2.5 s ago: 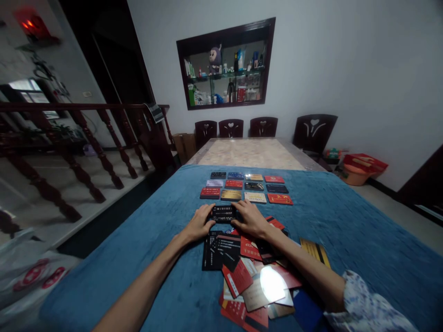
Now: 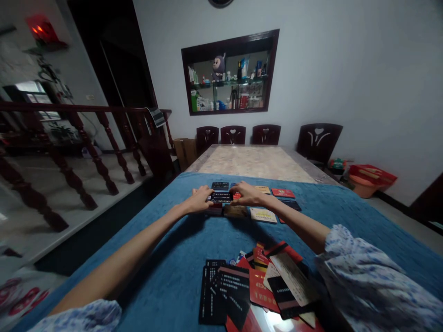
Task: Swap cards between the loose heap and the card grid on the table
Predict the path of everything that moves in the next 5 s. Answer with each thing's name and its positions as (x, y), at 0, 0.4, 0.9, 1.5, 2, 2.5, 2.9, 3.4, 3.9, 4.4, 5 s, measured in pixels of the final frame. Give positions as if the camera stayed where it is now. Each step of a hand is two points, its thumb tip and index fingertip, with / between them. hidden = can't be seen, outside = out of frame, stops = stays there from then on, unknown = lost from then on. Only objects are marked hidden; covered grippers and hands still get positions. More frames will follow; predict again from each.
black card with white lettering: (221, 196) (222, 188) stops
left hand: (210, 203)/(216, 196) (212, 196)/(216, 189) (213, 190)/(216, 184) (213, 188)/(216, 184) (213, 188)/(216, 186) (212, 190)/(217, 187) (213, 188)/(218, 186) (211, 189)/(218, 182) (209, 187)/(214, 180) (216, 187)/(218, 190) (223, 201)/(226, 203)
right hand: (230, 205)/(231, 198) (230, 197)/(229, 190) (230, 191)/(228, 185) (227, 190)/(227, 184) (227, 190)/(227, 185) (228, 191)/(228, 187) (229, 191)/(229, 187) (228, 191)/(228, 185) (228, 182)/(228, 181) (236, 186)/(234, 189) (249, 200)/(249, 203)

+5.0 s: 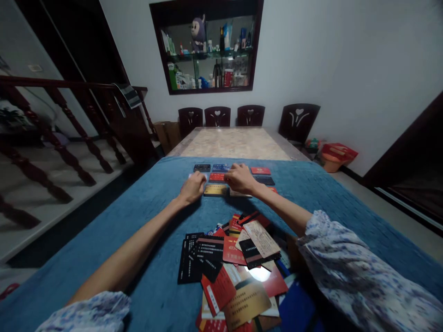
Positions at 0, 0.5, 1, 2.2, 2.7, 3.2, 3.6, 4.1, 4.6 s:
cream card: (262, 238) (262, 238) (262, 238) (255, 230) (254, 229) (254, 228) (253, 225) (250, 215) (250, 212)
left hand: (203, 182)/(206, 184) (212, 193)/(216, 196) (235, 210)/(241, 213) (241, 232)/(246, 232) unknown
right hand: (227, 180)/(227, 183) (241, 192)/(241, 196) (256, 208)/(255, 210) (261, 244)/(263, 232) (263, 245)/(260, 232) (263, 236)/(260, 233) (263, 226)/(262, 229) (263, 213)/(255, 214) (263, 213)/(254, 203)

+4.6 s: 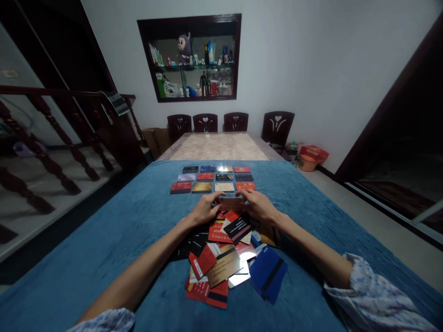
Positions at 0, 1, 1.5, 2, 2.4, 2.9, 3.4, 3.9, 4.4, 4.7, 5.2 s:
cream card: (231, 203) (231, 202) (231, 201) (230, 202) (229, 201) (225, 191) (224, 187) stops
left hand: (219, 206)/(226, 197) (218, 208)/(224, 195) (220, 210)/(225, 196) (220, 210)/(223, 199) (220, 209)/(223, 199) (216, 200)/(219, 191) (216, 192)/(218, 186) (216, 192)/(217, 189) stops
right hand: (242, 204)/(235, 196) (242, 210)/(236, 197) (241, 208)/(235, 196) (240, 209)/(235, 200) (239, 208)/(236, 199) (235, 198)/(233, 193) (233, 192)/(233, 188) stops

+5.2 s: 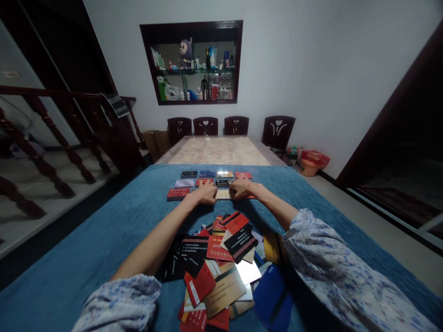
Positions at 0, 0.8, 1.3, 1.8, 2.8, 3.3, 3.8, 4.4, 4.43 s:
red card: (235, 222) (235, 222) (235, 222) (235, 222) (226, 217) (224, 215) (224, 214) (227, 204) (227, 204)
left hand: (215, 200)/(215, 196) (214, 201)/(219, 192) (224, 218)/(238, 214) (221, 227)/(241, 223) (220, 224)/(215, 219) (221, 220)/(218, 209) (223, 216)/(221, 214) (219, 204)/(221, 211) (219, 205)/(221, 211)
right hand: (237, 199)/(233, 196) (242, 197)/(236, 194) (244, 206)/(239, 203) (241, 211)/(237, 209) (234, 220)/(228, 213) (233, 219)/(227, 210) (233, 220)/(227, 212) (237, 205)/(235, 206) (237, 205)/(234, 206)

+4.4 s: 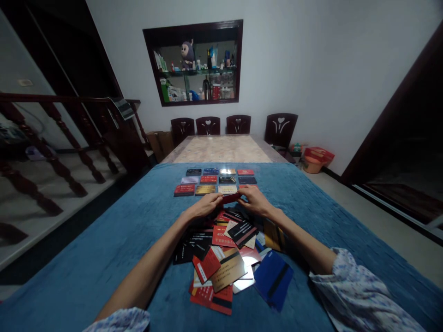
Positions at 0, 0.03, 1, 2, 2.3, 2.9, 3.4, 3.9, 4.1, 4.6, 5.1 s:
red card: (230, 197) (230, 197) (230, 196) (225, 200) (226, 200) (225, 198) (225, 198) (221, 195) (217, 192) (210, 181) (209, 178)
left hand: (222, 198)/(224, 204) (222, 198)/(225, 204) (225, 197)/(228, 195) (211, 204)/(219, 199) (211, 204)/(218, 198) (215, 205)/(219, 195) (215, 206)/(220, 193) (211, 202)/(216, 192) (208, 199)/(213, 191) (201, 188)/(206, 183) (201, 184)/(205, 178)
right hand: (239, 199)/(237, 200) (239, 199)/(237, 200) (234, 193)/(228, 192) (237, 200)/(232, 198) (237, 202)/(232, 196) (237, 203)/(230, 191) (234, 205)/(230, 191) (229, 202)/(228, 194) (226, 199)/(226, 193) (218, 188)/(219, 183) (215, 183)/(216, 180)

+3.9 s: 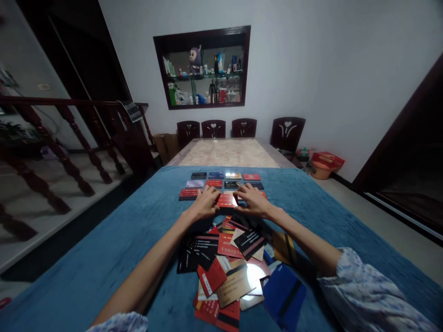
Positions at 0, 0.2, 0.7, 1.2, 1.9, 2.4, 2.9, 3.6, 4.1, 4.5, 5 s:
red card: (227, 200) (223, 197) (215, 185) stops
left hand: (217, 208)/(222, 197) (214, 204)/(219, 196) (206, 192)/(212, 187) (206, 188)/(210, 182) (206, 187)/(211, 185) (205, 189)/(211, 186) (206, 189)/(209, 186) (208, 187)/(214, 182) (212, 196)/(220, 194) (222, 207)/(230, 204) (239, 231)/(244, 230)
right hand: (236, 208)/(234, 199) (232, 205)/(232, 199) (224, 193)/(225, 188) (221, 188)/(222, 184) (221, 188)/(222, 185) (221, 188)/(220, 186) (221, 188)/(221, 186) (223, 186)/(220, 182) (235, 193)/(235, 196) (245, 206)/(245, 208) (257, 226)/(252, 225)

